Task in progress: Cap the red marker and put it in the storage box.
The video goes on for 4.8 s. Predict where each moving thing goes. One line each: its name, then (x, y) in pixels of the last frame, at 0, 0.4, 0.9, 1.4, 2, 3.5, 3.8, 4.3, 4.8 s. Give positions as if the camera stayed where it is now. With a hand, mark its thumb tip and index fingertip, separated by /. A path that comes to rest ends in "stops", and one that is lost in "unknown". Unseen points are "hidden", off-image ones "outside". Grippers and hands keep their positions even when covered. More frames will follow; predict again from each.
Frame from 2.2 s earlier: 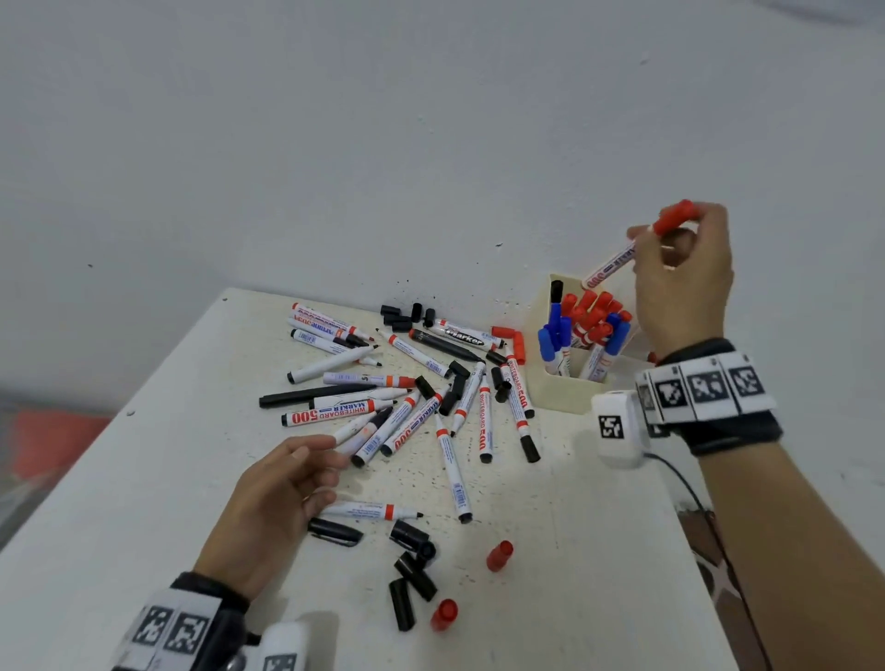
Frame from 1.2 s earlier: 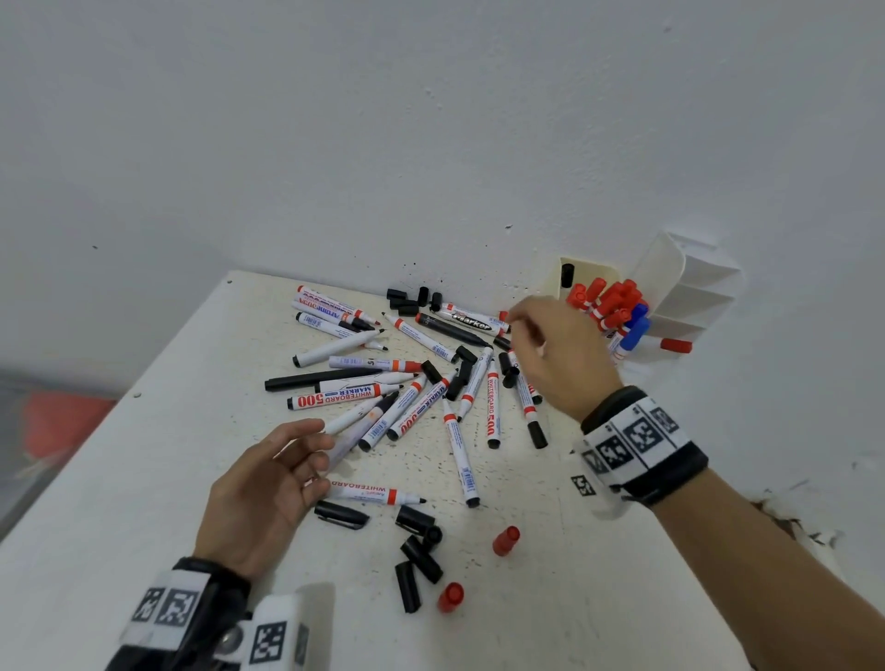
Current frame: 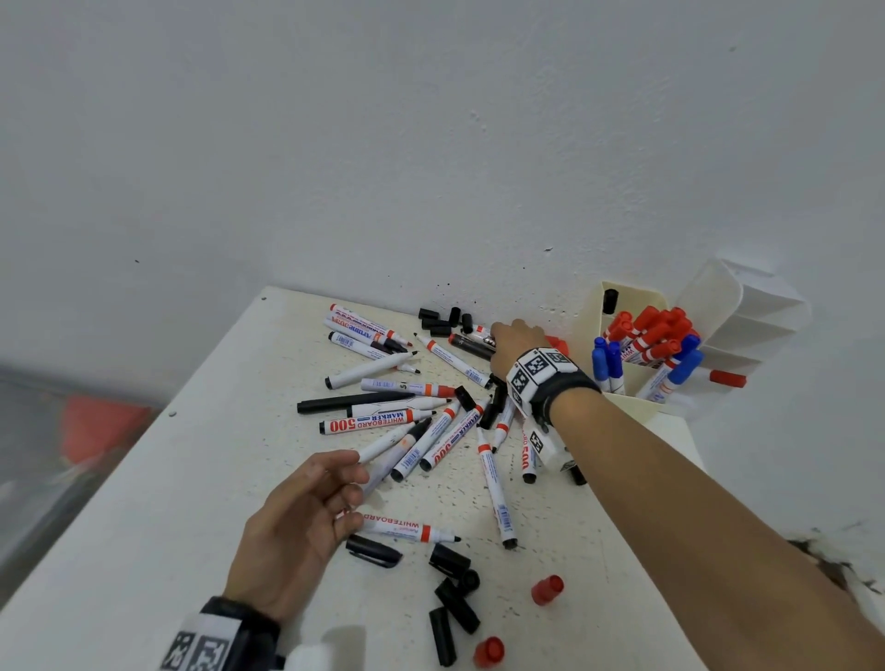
red whiteboard marker: (365, 321) (365, 321) (365, 321) (470, 297) (659, 499) (654, 526) (625, 503) (529, 510) (502, 533)
red marker cap: (565, 365) (565, 365) (565, 365) (565, 365) (565, 365) (562, 340) (528, 339) (483, 412) (463, 447)
left hand: (324, 480)/(360, 461) (324, 477)/(357, 463) (324, 476)/(358, 463) (334, 467)/(367, 449) (551, 356)/(545, 356) (565, 343)/(564, 336) (530, 353)/(531, 340) (484, 416)/(473, 405) (458, 442)/(460, 433)
right hand: (500, 355)/(498, 340) (419, 328)/(413, 325) (400, 332)/(408, 326) (471, 271)/(481, 266) (633, 456)/(627, 438) (633, 483)/(626, 459) (611, 465)/(602, 435) (517, 505)/(508, 461) (485, 525)/(476, 483)

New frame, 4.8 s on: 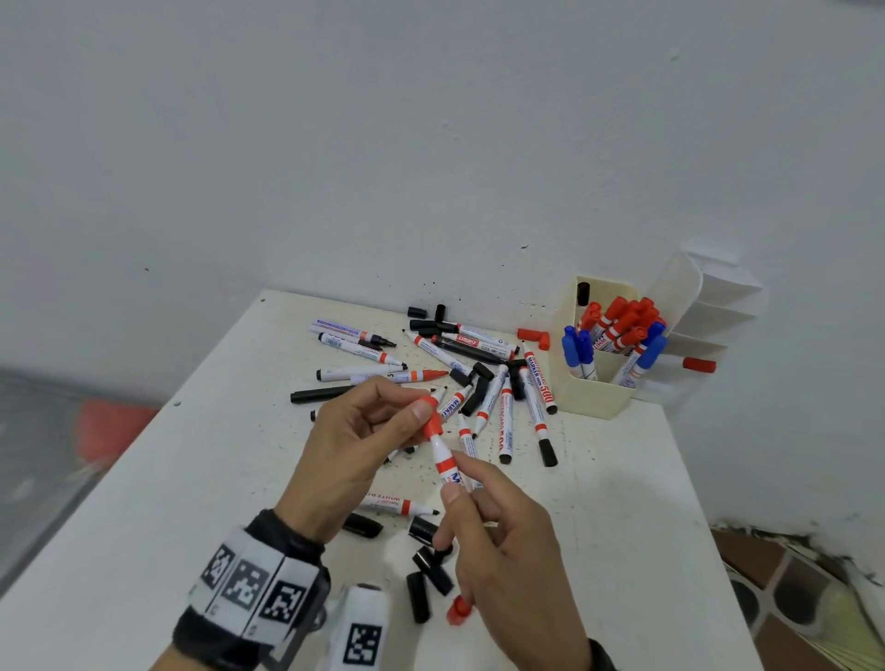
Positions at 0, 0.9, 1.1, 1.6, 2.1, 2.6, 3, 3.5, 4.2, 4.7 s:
red whiteboard marker: (456, 487) (473, 483) (531, 465) (665, 297) (624, 289) (600, 307) hidden hidden hidden hidden
red marker with black lettering: (472, 342) (472, 342) (472, 342) (472, 342) (472, 342) (472, 342) (472, 342) (472, 342) (477, 326) (489, 345)
red marker cap: (429, 418) (464, 424) (541, 389) (721, 260) (644, 270) (608, 299) hidden hidden hidden hidden
left hand: (422, 412)/(426, 406) (408, 413)/(423, 399) (301, 414)/(322, 411) (311, 467)/(328, 466) (290, 459)/(309, 456) (291, 460)/(310, 457) (292, 459)/(310, 457) (293, 461)/(313, 457) (295, 459)/(313, 457) (315, 457)/(324, 458)
right hand: (444, 484)/(436, 446) (463, 474)/(451, 461) (529, 433)/(534, 386) (692, 270)/(759, 242) (627, 279)/(646, 259) (610, 304)/(611, 295) (535, 286)/(527, 282) (485, 354)/(477, 344) (478, 349)/(487, 344) (480, 339)/(475, 323)

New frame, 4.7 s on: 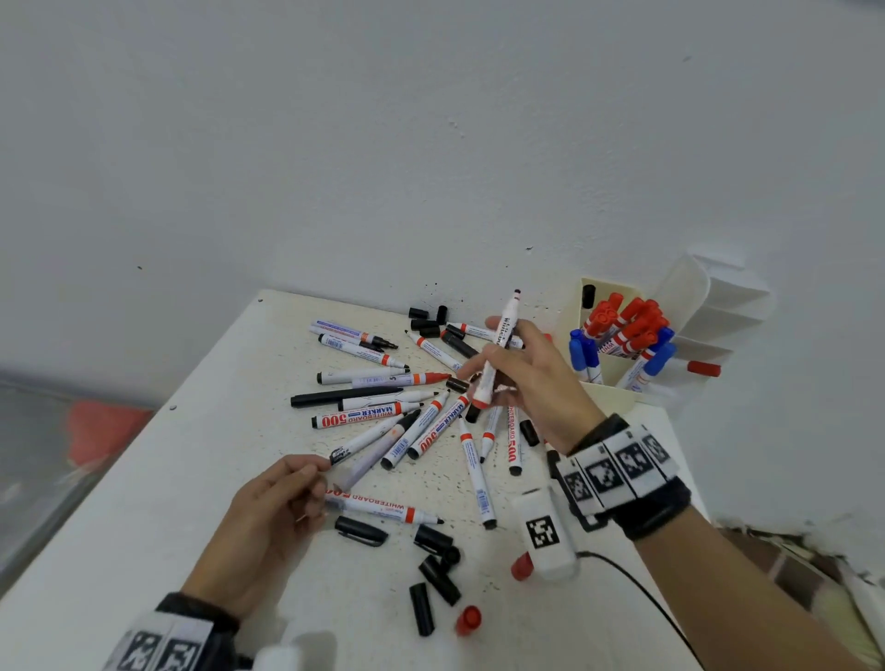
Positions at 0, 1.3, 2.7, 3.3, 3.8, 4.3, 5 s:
red marker with black lettering: (498, 349) (581, 586) (583, 605) (569, 624) (531, 612) (529, 602) (591, 624)
long red marker cap: (521, 566) (534, 456) (503, 572) (496, 583) stops
long red marker cap: (467, 620) (467, 620) (467, 620) (474, 593) (498, 506) (506, 531) (489, 606)
left hand: (320, 464)/(328, 464) (529, 436)/(532, 421) (524, 584)/(520, 550) (490, 610)/(491, 605) (498, 502)/(494, 478) (507, 527)/(500, 509) (508, 609)/(516, 604)
right hand: (489, 343)/(482, 326) (573, 567)/(552, 549) (572, 581)/(553, 566) (557, 599)/(538, 586) (524, 615)/(502, 602) (526, 605)/(499, 606) (583, 601)/(557, 588)

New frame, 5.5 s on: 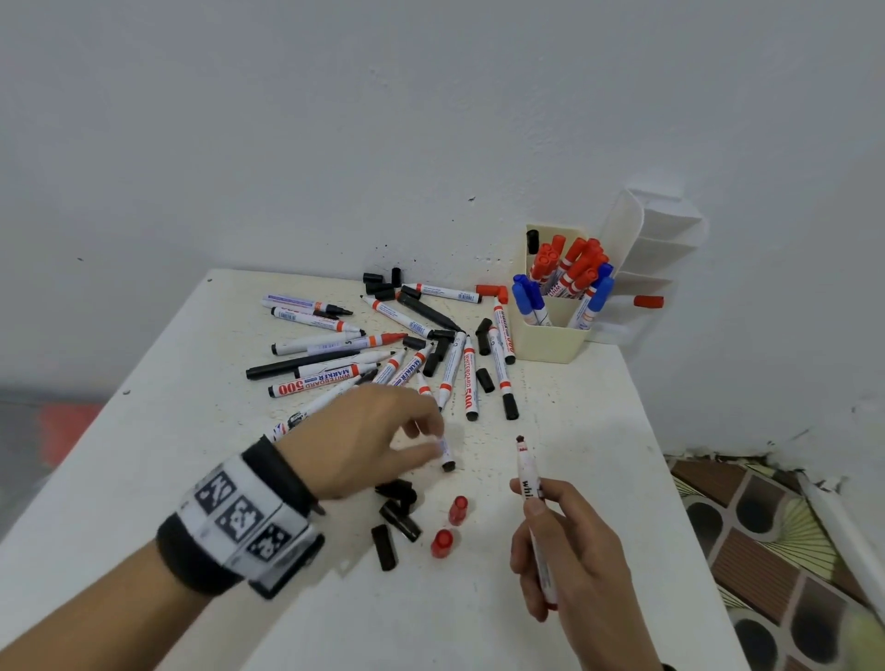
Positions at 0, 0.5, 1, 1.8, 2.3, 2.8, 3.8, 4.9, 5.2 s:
red marker with black lettering: (536, 523) (541, 453) (549, 433) (550, 456) (465, 470) (458, 473) (613, 265) (625, 297) (624, 299)
red marker cap: (487, 289) (487, 289) (483, 276) (477, 254) (423, 365) (438, 401) (647, 225) (630, 297) (628, 299)
left hand: (447, 447)/(443, 436) (480, 291)/(480, 286) (491, 297)/(495, 292) (481, 259)/(479, 258) (422, 357)/(415, 346) (425, 381)/(429, 387) (284, 457)/(316, 430) (257, 456)/(313, 428) (258, 457)/(314, 430)
right hand: (526, 504)/(503, 494) (531, 422)/(513, 422) (546, 421)/(525, 407) (547, 432)/(525, 425) (456, 457)/(434, 447) (453, 460)/(424, 444) (622, 244)/(659, 203) (638, 308)/(640, 304) (499, 381)/(497, 382)

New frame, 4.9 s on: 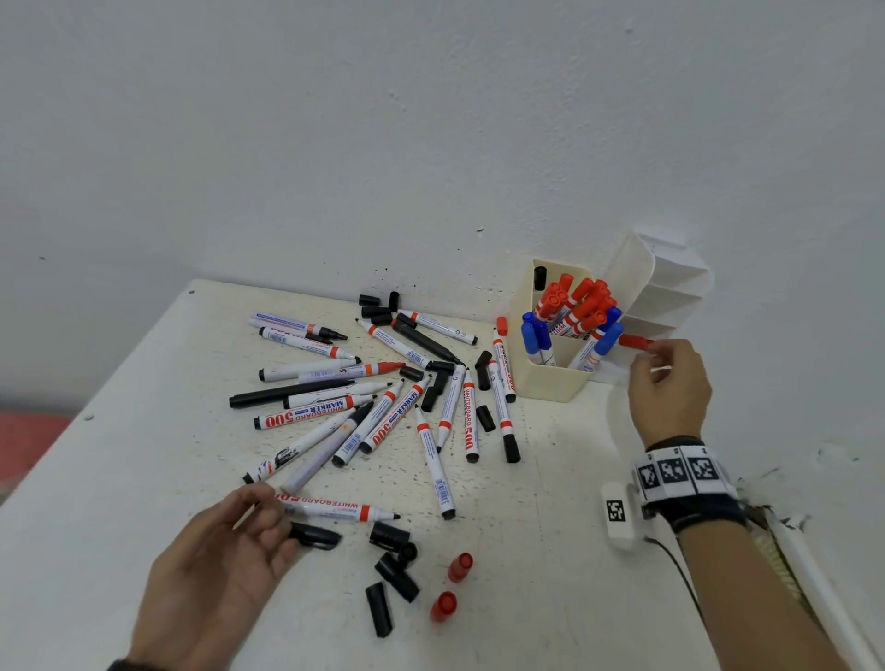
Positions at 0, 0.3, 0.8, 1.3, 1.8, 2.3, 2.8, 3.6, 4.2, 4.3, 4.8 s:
red whiteboard marker: (501, 401) (498, 396) (506, 371) (527, 453) (548, 578) (507, 561) (516, 578) (546, 578) (538, 584) (532, 578) (504, 572)
long red marker cap: (460, 567) (460, 567) (460, 567) (460, 567) (466, 555) (478, 465) (489, 481) (462, 559) (459, 569) stops
long red marker cap: (442, 606) (442, 606) (442, 606) (442, 606) (442, 606) (442, 606) (442, 606) (442, 606) (437, 568) (443, 519) (471, 497)
left hand: (240, 496)/(305, 467) (240, 497)/(305, 469) (229, 504)/(293, 471) (403, 524)/(397, 519) (485, 558)/(489, 547) (470, 439)/(482, 432) (490, 475)/(496, 447) (485, 570)/(488, 544) (462, 584)/(459, 531) (455, 530)/(439, 497) (467, 497)/(462, 476)
right hand: (645, 354)/(646, 349) (502, 420)/(499, 421) (510, 376)/(496, 366) (540, 406)/(530, 403) (542, 521)/(517, 519) (502, 554)/(485, 502) (506, 524)/(479, 510) (538, 537)/(516, 532) (530, 541)/(508, 533) (526, 539)/(504, 520) (495, 551)/(468, 537)

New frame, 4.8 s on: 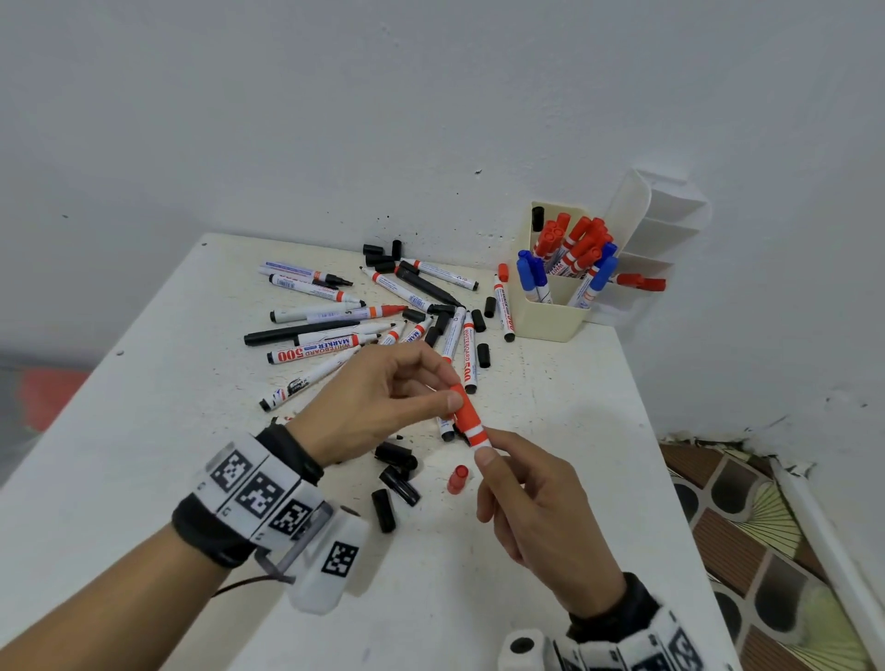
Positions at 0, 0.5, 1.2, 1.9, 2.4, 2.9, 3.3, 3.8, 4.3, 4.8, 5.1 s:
red whiteboard marker: (492, 470) (537, 452) (547, 445) (562, 416) (565, 420) (559, 425) (499, 395) (451, 400) (537, 365) (579, 228) (559, 245)
red marker cap: (503, 273) (503, 273) (503, 273) hidden hidden (493, 253) (452, 285) (429, 337) (553, 300) (606, 202) (570, 229)
long red marker cap: (463, 408) (443, 442) (444, 465) stops
left hand: (458, 403)/(454, 388) (456, 453)/(452, 441) (445, 345)/(443, 344) (489, 276)/(496, 273) (495, 274)/(495, 272) (491, 256)/(488, 248) (453, 281)/(457, 269) (417, 327)/(423, 329) (362, 383)/(371, 382) (296, 406)/(310, 414) (292, 409)/(304, 419)
right hand: (482, 448)/(458, 436) (535, 420)/(515, 409) (543, 417)/(523, 403) (555, 398)/(537, 387) (556, 400)/(538, 392) (549, 406)/(532, 395) (492, 378)/(474, 349) (445, 390)/(421, 356) (536, 340)/(536, 317) (590, 206)/(610, 185) (563, 235)/(572, 220)

